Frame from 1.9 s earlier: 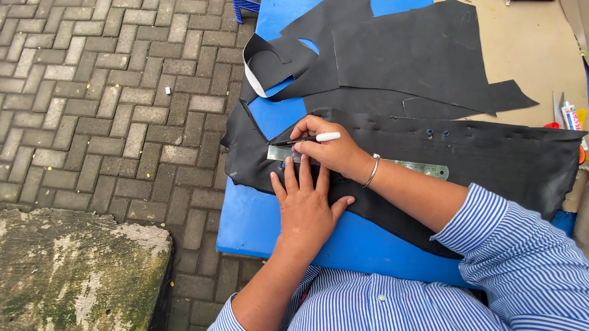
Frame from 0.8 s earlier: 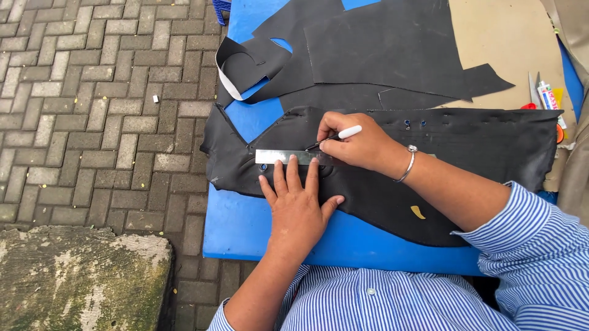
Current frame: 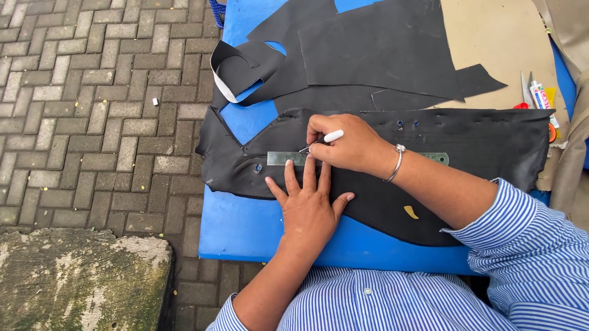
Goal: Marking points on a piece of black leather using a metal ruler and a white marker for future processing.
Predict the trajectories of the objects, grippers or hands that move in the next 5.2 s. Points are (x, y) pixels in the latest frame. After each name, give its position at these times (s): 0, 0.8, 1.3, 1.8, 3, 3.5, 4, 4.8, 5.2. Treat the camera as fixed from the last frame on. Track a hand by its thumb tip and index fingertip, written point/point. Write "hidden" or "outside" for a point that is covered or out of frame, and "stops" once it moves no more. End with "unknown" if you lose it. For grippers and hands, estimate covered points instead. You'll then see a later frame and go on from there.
metal ruler: (357, 159) (354, 160) (391, 161) (389, 162) (424, 163) (428, 163) (431, 163) (428, 163) (414, 164)
black marker pen with white cap: (321, 142) (387, 142) (378, 144) (407, 142) (463, 146) (511, 148) (527, 147) (587, 145) (493, 171)
left hand: (353, 195)/(326, 161) (354, 195)/(328, 161) (389, 198)/(359, 163) (387, 197)/(361, 161) (429, 201)/(398, 162) (425, 200)/(397, 161) (431, 200)/(399, 162) (428, 203)/(397, 163) (417, 213)/(395, 165)
right hand: (311, 149)/(316, 142) (376, 147)/(376, 145) (371, 149)/(375, 146) (396, 147)/(398, 145) (454, 149)/(453, 148) (498, 151)/(498, 148) (513, 150)/(515, 149) (566, 139)/(552, 121) (480, 175)/(472, 162)

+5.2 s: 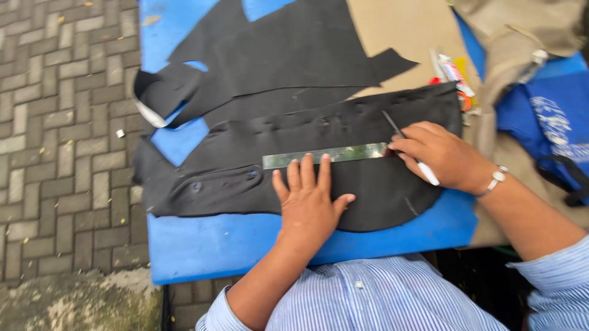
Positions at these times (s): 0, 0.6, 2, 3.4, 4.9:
metal ruler: (341, 154) (277, 143) (275, 125) (278, 127) (313, 123)
black marker pen with white cap: (410, 148) (339, 124) (240, 105) (316, 96) (366, 87)
left hand: (352, 201)/(324, 158) (289, 178)/(258, 144) (282, 163)/(253, 132) (284, 162)/(255, 133) (319, 162)/(290, 130)
right hand: (401, 154)/(389, 142) (330, 130)/(321, 124) (227, 106)/(228, 105) (303, 105)/(302, 105) (354, 92)/(356, 96)

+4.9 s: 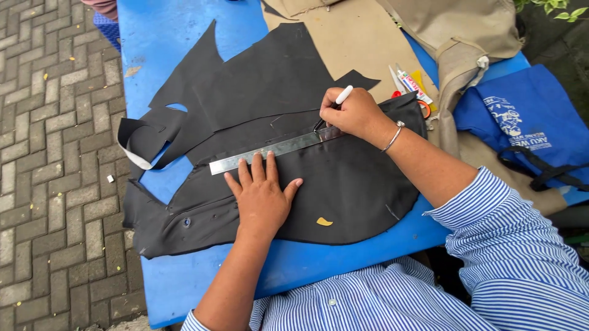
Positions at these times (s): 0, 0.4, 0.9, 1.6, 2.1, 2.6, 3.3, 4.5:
metal ruler: (290, 145) (292, 145) (294, 145) (323, 136) (324, 135) (325, 137) (321, 137) (276, 160)
black marker pen with white cap: (333, 108) (363, 103) (364, 103) (357, 105) (361, 105) (394, 96) (418, 93) (332, 146)
left hand: (300, 182)/(270, 155) (304, 178)/(282, 150) (306, 174)/(283, 150) (340, 170)/(313, 142) (341, 166)/(316, 140) (340, 166)/(316, 141) (340, 165)/(316, 142) (284, 196)/(260, 166)
right hand: (323, 113)/(326, 116) (352, 107)/(349, 108) (352, 108)/(350, 110) (349, 107)/(350, 111) (352, 108)/(352, 111) (381, 100)/(379, 102) (408, 91)/(410, 95) (324, 152)/(316, 145)

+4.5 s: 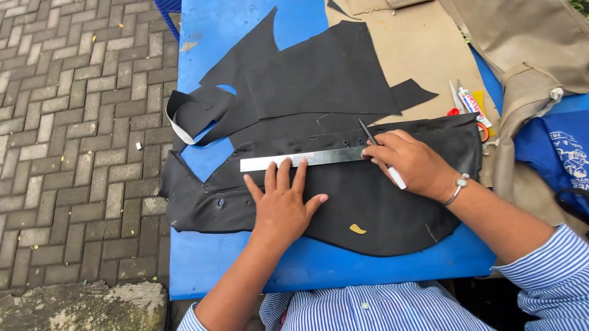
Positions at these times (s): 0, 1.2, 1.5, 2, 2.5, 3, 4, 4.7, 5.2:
metal ruler: (322, 157) (301, 152) stops
black marker pen with white cap: (382, 154) (265, 135) (262, 138) (262, 138) (294, 129) (298, 123) (287, 124) (292, 124) (292, 124)
left hand: (324, 196)/(304, 161) (307, 189)/(284, 158) stops
right hand: (373, 158)/(365, 149) (256, 135)/(255, 135) (253, 142)/(251, 139) (251, 142)/(250, 142) (282, 136)/(281, 136) (287, 118)/(283, 121) (274, 122)/(282, 134) (280, 133)/(280, 128) (281, 134)/(280, 130)

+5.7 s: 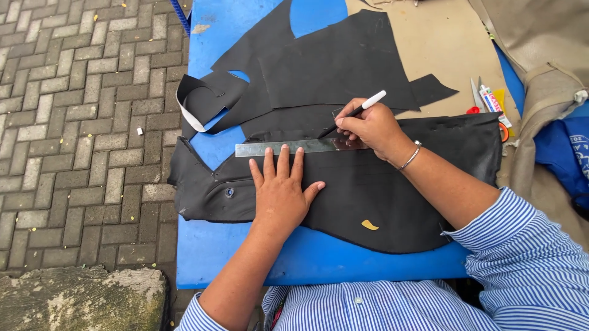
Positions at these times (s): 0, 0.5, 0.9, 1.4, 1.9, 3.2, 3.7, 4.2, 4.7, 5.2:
metal ruler: (318, 145) (338, 144) (337, 144) (336, 144) (335, 144) (364, 144) (369, 143) (367, 144) (370, 144) (336, 155)
black marker pen with white cap: (352, 114) (356, 115) (351, 125) (369, 127) (417, 124) (437, 120) (458, 119) (502, 118) (474, 136) (403, 153)
left hand: (325, 182)/(300, 151) (343, 180)/(316, 151) (343, 180)/(318, 148) (344, 179)/(324, 147) (346, 180)/(324, 147) (384, 181)/(352, 149) (383, 178)/(355, 148) (381, 178)/(355, 147) (378, 179)/(355, 147) (340, 193)/(319, 159)
right hand: (337, 125)/(336, 120) (342, 125)/(340, 119) (339, 133)/(336, 127) (354, 133)/(353, 128) (400, 129)/(399, 126) (418, 127)/(418, 125) (439, 125)/(439, 122) (480, 123)/(480, 117) (462, 130)/(446, 120) (398, 156)/(388, 148)

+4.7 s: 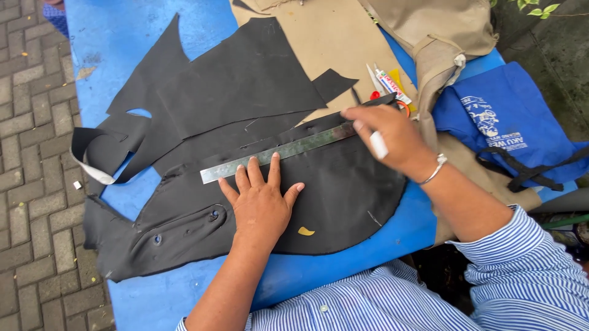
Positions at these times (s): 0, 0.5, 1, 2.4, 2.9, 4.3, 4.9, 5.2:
metal ruler: (285, 151) (254, 172) (231, 179) (232, 180) (234, 179) (243, 178) (269, 170) (272, 168)
black marker pen with white cap: (369, 123) (317, 153) (253, 169) (186, 172) (225, 156) (294, 140) (288, 144) (298, 140)
left hand: (300, 184)/(273, 157) (266, 209)/(240, 179) (245, 216)/(218, 187) (242, 217)/(217, 189) (245, 218)/(218, 189) (253, 215)/(221, 188) (286, 201)/(251, 178) (288, 200)/(254, 177)
right hand: (358, 120)/(342, 114) (313, 156)/(303, 151) (232, 171)/(221, 161) (179, 185)/(175, 178) (217, 171)/(214, 166) (285, 149)/(283, 146) (282, 150)/(280, 149) (291, 147)/(290, 144)

